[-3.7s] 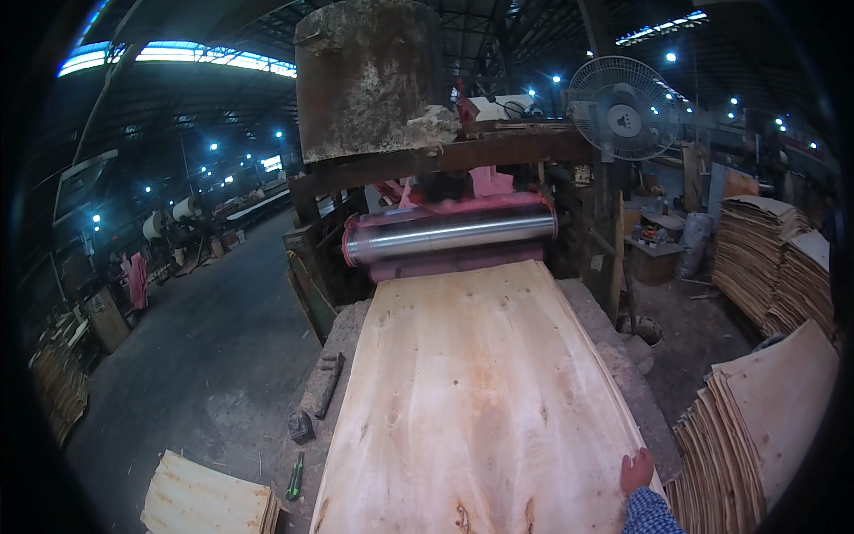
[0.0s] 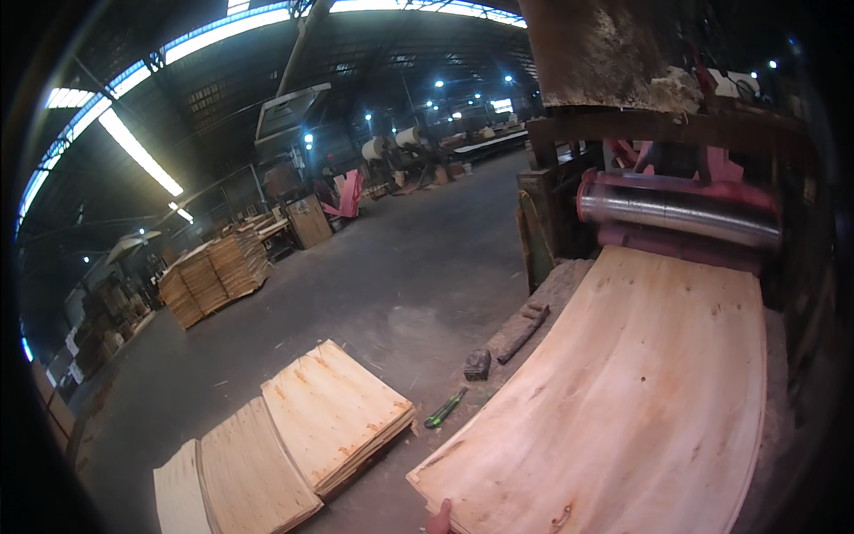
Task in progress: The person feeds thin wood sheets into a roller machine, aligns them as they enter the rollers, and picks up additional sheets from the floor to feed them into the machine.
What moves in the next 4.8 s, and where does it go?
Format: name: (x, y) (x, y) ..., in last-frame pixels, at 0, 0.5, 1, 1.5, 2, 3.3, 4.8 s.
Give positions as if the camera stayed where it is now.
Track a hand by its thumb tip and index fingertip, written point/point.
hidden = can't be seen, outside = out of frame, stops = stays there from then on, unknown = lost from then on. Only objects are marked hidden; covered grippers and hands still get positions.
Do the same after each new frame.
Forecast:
wood veneer sheet with two dark bark streaks: (640, 387) (640, 387) (640, 387) (640, 387) (640, 387) (651, 401) (656, 384)
left hand: (449, 502)/(462, 507) (441, 503)/(462, 506) (439, 504)/(459, 505) (439, 504)/(460, 507) (438, 503)/(455, 505) (466, 507)/(487, 512) (498, 504)/(505, 503)

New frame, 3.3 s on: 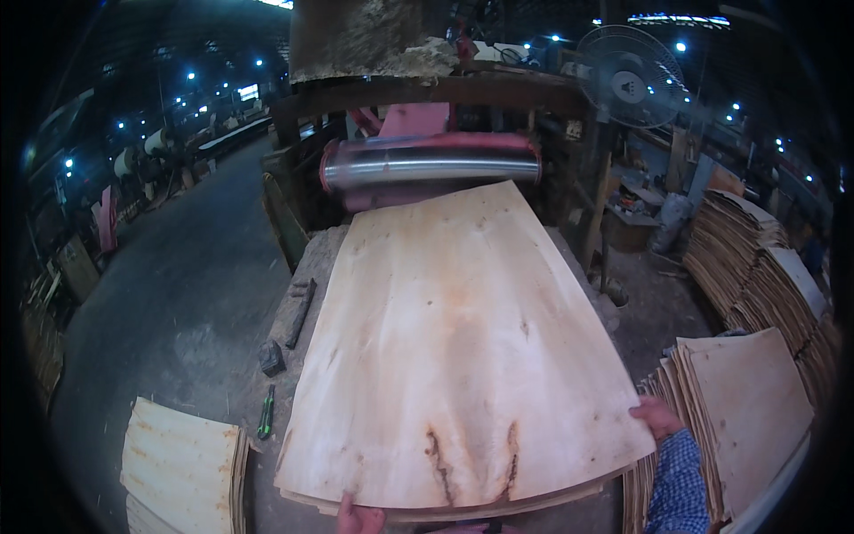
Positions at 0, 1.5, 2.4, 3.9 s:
wood veneer sheet with two dark bark streaks: (454, 327) (451, 311) (448, 313) (446, 284)
left hand: (352, 490)/(373, 485) (376, 473)/(380, 470) (380, 468)/(388, 465) (373, 462)/(381, 457)
right hand: (630, 414)/(622, 406) (477, 482)/(475, 448) (478, 478)/(476, 446) (474, 454)/(467, 423)

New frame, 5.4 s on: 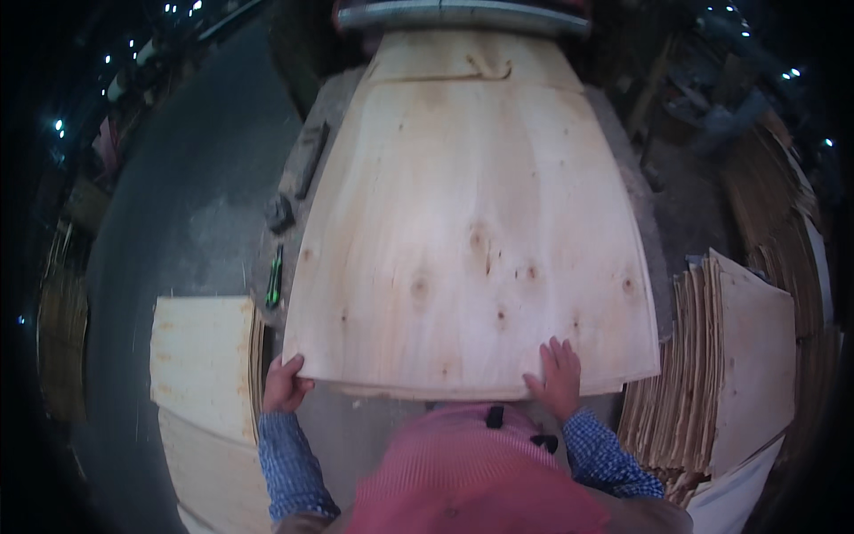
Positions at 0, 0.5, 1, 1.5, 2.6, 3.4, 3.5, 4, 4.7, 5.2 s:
pale veneer sheet with brown knots: (467, 207) (476, 194) (484, 138) (454, 105) (448, 34) hidden hidden hidden hidden hidden
pale veneer sheet with scattered small knots: hidden hidden (468, 367) (468, 367) (419, 204) (472, 260) (461, 306) (413, 368) stops
pale veneer sheet with tan patches: hidden hidden hidden hidden hidden (446, 477) (446, 477) (446, 477) (386, 532) (458, 490)
left hand: (297, 354)/(303, 343) (272, 372)/(276, 350) (284, 318)/(285, 306) (316, 330)/(313, 328) (277, 325)/(287, 309) (279, 380)/(286, 373) (295, 410)/(298, 404) (301, 408)/(300, 406) (338, 471)/(345, 447) (345, 474)/(353, 454)
right hand: (528, 381)/(544, 350) (554, 398)/(559, 357) (552, 333)/(548, 292) (538, 204)/(536, 179) (515, 399)/(522, 364) (512, 370)/(513, 341) (516, 356)/(518, 328) (519, 358)/(523, 336) (527, 480)/(537, 449) (531, 484)/(532, 457)

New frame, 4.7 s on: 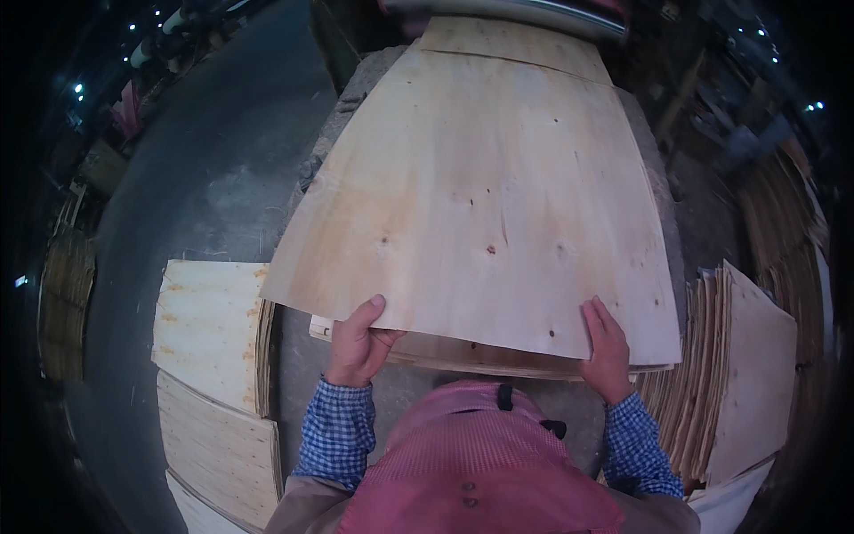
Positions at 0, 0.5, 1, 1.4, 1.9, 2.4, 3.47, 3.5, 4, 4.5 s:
pale veneer sheet with tan patches: (487, 187) (557, 116) (553, 65) (545, 32) (545, 32) (545, 32) hidden hidden hidden hidden
pale veneer sheet with a ringed knot: hidden hidden (506, 279) (506, 279) (507, 180) (523, 171) (518, 86) (519, 81) (526, 38) (526, 38)
left hand: (376, 301)/(386, 283) (375, 329)/(386, 313) (335, 299)/(332, 297) (335, 300)/(328, 297) (338, 318)/(347, 317) (320, 346)/(327, 328) (348, 296)/(342, 296) (348, 295)/(343, 295) (344, 294)/(338, 298) (332, 259)/(335, 266)
right hand: (570, 356)/(581, 311) (574, 367)/(577, 323) (564, 220)/(564, 187) (549, 204)/(557, 185) (541, 375)/(557, 341) (578, 386)/(582, 344) (560, 185)/(557, 163) (558, 184)/(557, 163) (561, 294)/(566, 272) (569, 348)/(576, 329)

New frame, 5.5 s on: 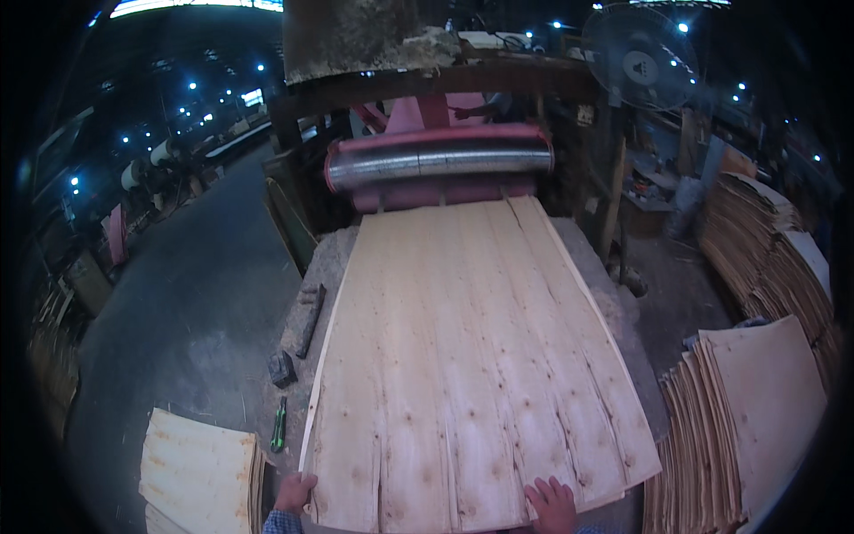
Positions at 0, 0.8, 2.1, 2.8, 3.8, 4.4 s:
cracked veneer sheet with many knots: (460, 347) (455, 344) (451, 345) (463, 374) (451, 389) (451, 389)
smooth whitish veneer sheet: (311, 421) (311, 421) (311, 421) (311, 421) (311, 421) (463, 531)
left hand: (314, 479)/(317, 483) (331, 479)/(324, 482) (330, 477)/(321, 478) (320, 480)/(315, 477) outside outside
right hand: (542, 512)/(532, 482) (539, 515)/(530, 486) (535, 515)/(528, 487) (531, 508)/(528, 483) outside outside

